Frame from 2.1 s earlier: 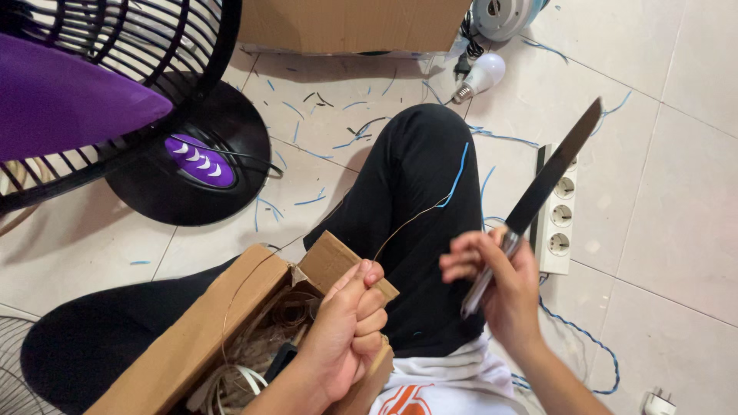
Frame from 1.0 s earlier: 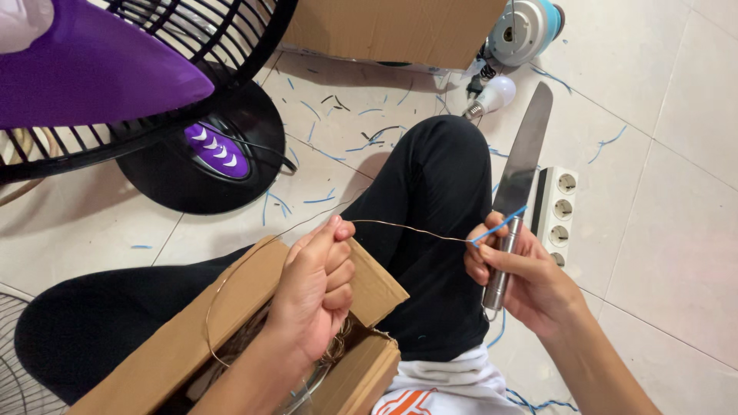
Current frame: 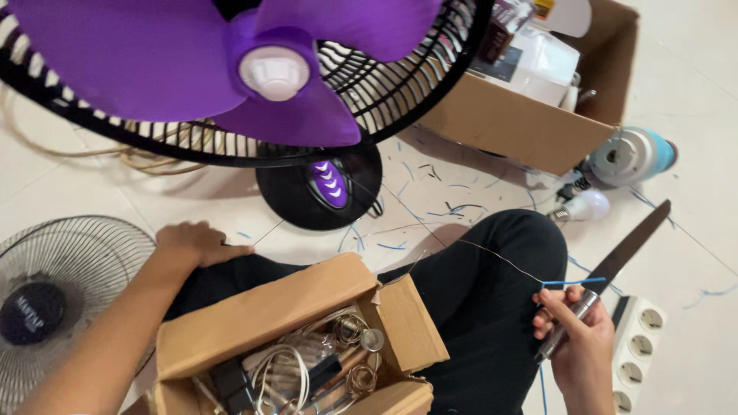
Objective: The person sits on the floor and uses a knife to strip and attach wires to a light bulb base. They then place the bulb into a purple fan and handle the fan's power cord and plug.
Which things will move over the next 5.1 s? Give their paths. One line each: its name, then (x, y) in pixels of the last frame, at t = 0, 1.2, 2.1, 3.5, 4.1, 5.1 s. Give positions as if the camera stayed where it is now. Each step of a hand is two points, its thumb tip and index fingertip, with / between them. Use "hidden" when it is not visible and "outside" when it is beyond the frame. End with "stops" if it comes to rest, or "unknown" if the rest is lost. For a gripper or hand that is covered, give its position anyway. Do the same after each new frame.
thin copper wire with blue tip: (459, 240) (452, 320) (370, 298) (273, 224) (368, 251) (374, 262)
left hand: (253, 252)/(218, 253) (472, 271)/(447, 259) (419, 209)/(439, 235) (108, 252)/(119, 222) (285, 247)/(291, 240) (333, 267)/(336, 209)
right hand: (549, 295)/(570, 296) (569, 309)/(539, 300) (594, 249)/(614, 205) (490, 205)/(484, 202) (437, 268)/(461, 262) (449, 263)/(464, 256)

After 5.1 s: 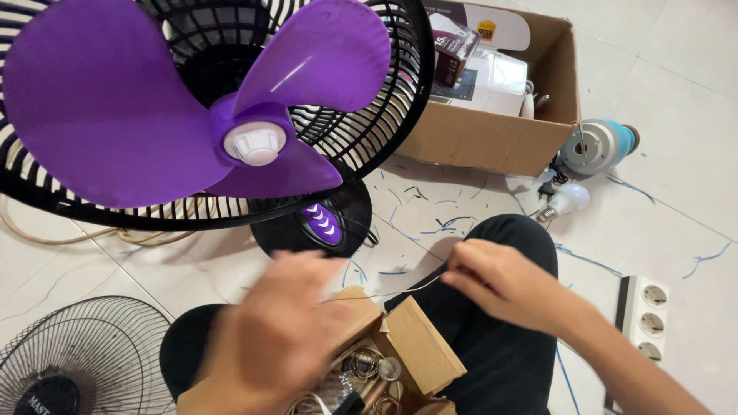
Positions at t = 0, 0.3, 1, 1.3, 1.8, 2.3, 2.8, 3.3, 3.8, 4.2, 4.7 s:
thin copper wire with blue tip: (375, 296) (288, 322) (230, 317) (211, 337) (199, 351) (192, 346) (348, 332) (218, 345) (207, 373) (198, 377) (385, 367)
white LED light bulb: (565, 201) (565, 201) (586, 212) (553, 283) (422, 310) (420, 311) (411, 379) (398, 335) (395, 330) (418, 340) (455, 390)
left hand: (338, 309)/(332, 255) (418, 283)/(424, 271) (378, 268)/(386, 255) (357, 284)/(366, 273) (347, 309)/(360, 306) (350, 319)/(360, 317) (341, 345)/(346, 347) (352, 322)/(352, 320) (353, 323)/(356, 316) (352, 339)/(365, 343) (364, 375)/(376, 384)
right hand: (445, 283)/(458, 273) (519, 216)/(498, 214) (575, 219)/(592, 204) (582, 266)/(538, 246) (429, 264)/(393, 284) (425, 267)/(393, 283) (381, 375)/(384, 374) (367, 308)/(359, 314) (384, 286)/(368, 305) (410, 296)/(385, 318) (410, 371)/(394, 384)

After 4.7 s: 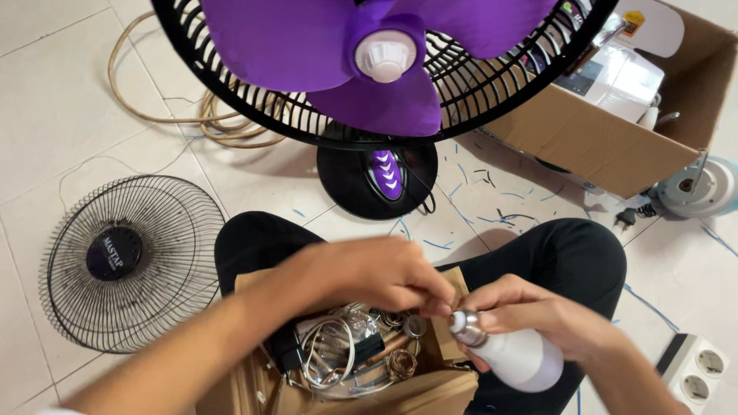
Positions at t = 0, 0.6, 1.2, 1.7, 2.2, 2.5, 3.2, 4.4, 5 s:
thin copper wire with blue tip: (447, 309) (462, 219) (288, 269) (463, 301) (467, 238) (315, 222) (322, 224) (341, 233) (340, 234)
white LED light bulb: (513, 353) (487, 267) (510, 296) (520, 338) (487, 290) (481, 275) (502, 275) (489, 272) (510, 284)
left hand: (426, 309)/(434, 321) (448, 242)/(448, 236) (439, 274)/(447, 281) (432, 296)/(452, 309) (458, 250)/(452, 249) (458, 229)/(458, 237) (464, 260)/(465, 280) (465, 242)/(466, 230) (479, 257)/(475, 240)
right hand: (476, 319)/(451, 327) (474, 225)/(452, 238) (509, 247)/(469, 282) (484, 318)/(470, 336) (456, 252)/(446, 263) (479, 229)/(458, 245) (513, 234)/(476, 235) (481, 233)/(487, 237) (530, 244)/(488, 229)

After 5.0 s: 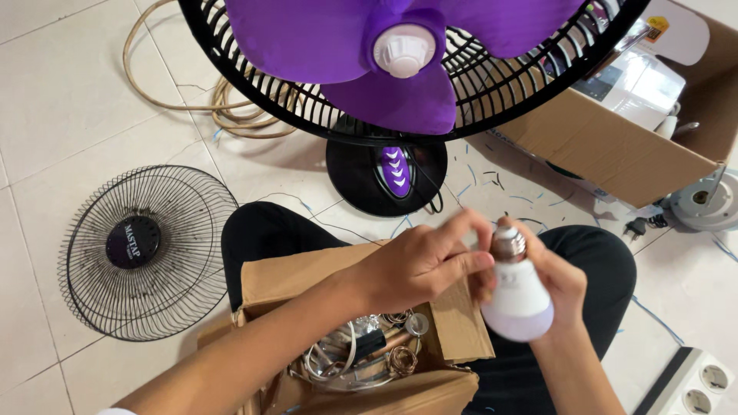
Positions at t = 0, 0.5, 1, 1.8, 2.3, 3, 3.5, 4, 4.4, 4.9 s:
thin copper wire with blue tip: (346, 231) (467, 273) (473, 245) (484, 250) (473, 226) (460, 200) (469, 241) (451, 231) (317, 197) (328, 200)
white LED light bulb: (514, 288) (532, 341) (476, 284) (507, 268) (504, 261) (498, 251) (546, 300) (481, 281) (485, 241) (517, 267)
left hand: (485, 259)/(481, 243) (444, 266)/(453, 273) (460, 254)/(455, 247) (464, 274)/(468, 267) (425, 271)/(420, 268) (472, 221)/(464, 225) (482, 285)/(481, 294) (450, 231)/(426, 226) (469, 216)/(450, 230) (473, 245)/(462, 263)
right hand: (537, 249)/(495, 232) (521, 307)/(503, 301) (455, 250)/(442, 247) (527, 256)/(499, 245) unknown

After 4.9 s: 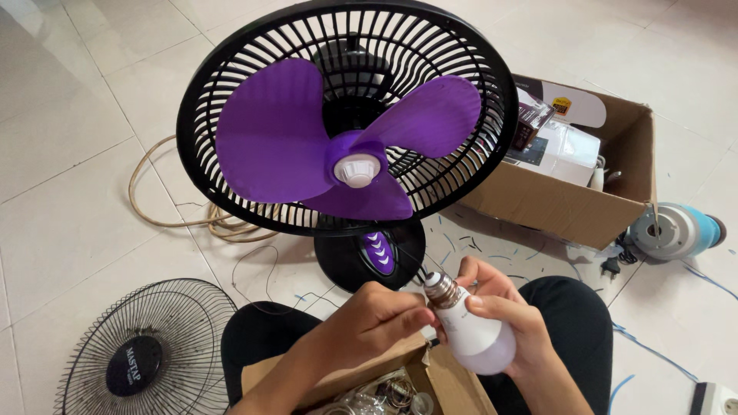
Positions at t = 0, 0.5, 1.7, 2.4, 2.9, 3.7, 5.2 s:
thin copper wire with blue tip: (306, 295) (431, 327) (419, 321) (418, 339) (410, 263) (411, 279) (402, 273)
white LED light bulb: (470, 327) (493, 358) (467, 337) (476, 382) (466, 321) (456, 388) (464, 321)
left hand: (429, 315)/(427, 332) (431, 342)/(418, 339) (419, 325)/(407, 356) (413, 349)/(400, 336) (428, 291)/(430, 288) (424, 290)/(397, 312) (395, 277)/(393, 288)
right hand: (477, 299)/(463, 286) (492, 328)/(466, 322) (464, 310)/(452, 299) (445, 383)/(447, 367) (450, 290)/(454, 288) (432, 371)/(428, 358) (464, 297)/(462, 294)

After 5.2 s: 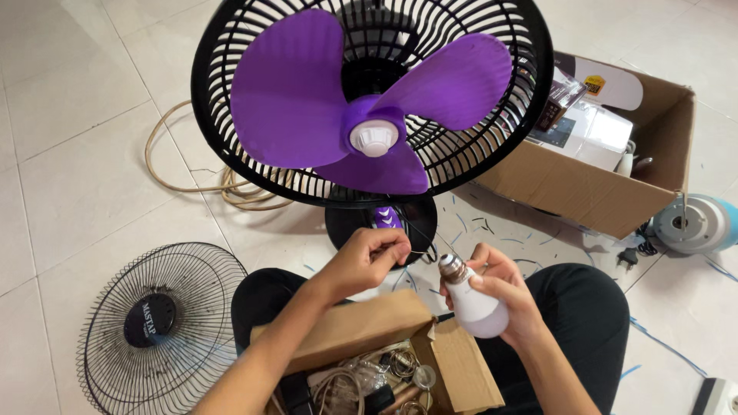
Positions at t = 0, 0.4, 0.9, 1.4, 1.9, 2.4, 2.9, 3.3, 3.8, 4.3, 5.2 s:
thin copper wire with blue tip: (413, 251) (418, 271) (421, 263) (420, 283) (434, 265) (422, 262) (426, 317) (444, 259) (441, 299) (427, 291) (434, 321)
white LED light bulb: (474, 301) (457, 332) (450, 286) (488, 326) (455, 307) (470, 295) (488, 362) (470, 315) (497, 327) (463, 332) (489, 353)
left hand: (405, 255)/(403, 266) (420, 264)/(410, 275) (427, 268)/(421, 284) (418, 278)/(412, 279) (435, 270)/(423, 278) (418, 285)/(425, 288) (419, 340)/(391, 310) (448, 259)/(425, 266) (433, 322)/(435, 315) (433, 290)/(410, 292) (418, 313)/(414, 313)
right hand: (476, 277)/(474, 274) (430, 324)/(436, 314) (447, 260)/(455, 261) (485, 304)/(473, 291) (436, 277)/(440, 272) (472, 262)/(475, 262) (471, 349)/(462, 329) (450, 288)/(457, 287) (497, 302)/(486, 293) (437, 311)/(454, 305) (462, 354)/(480, 332)

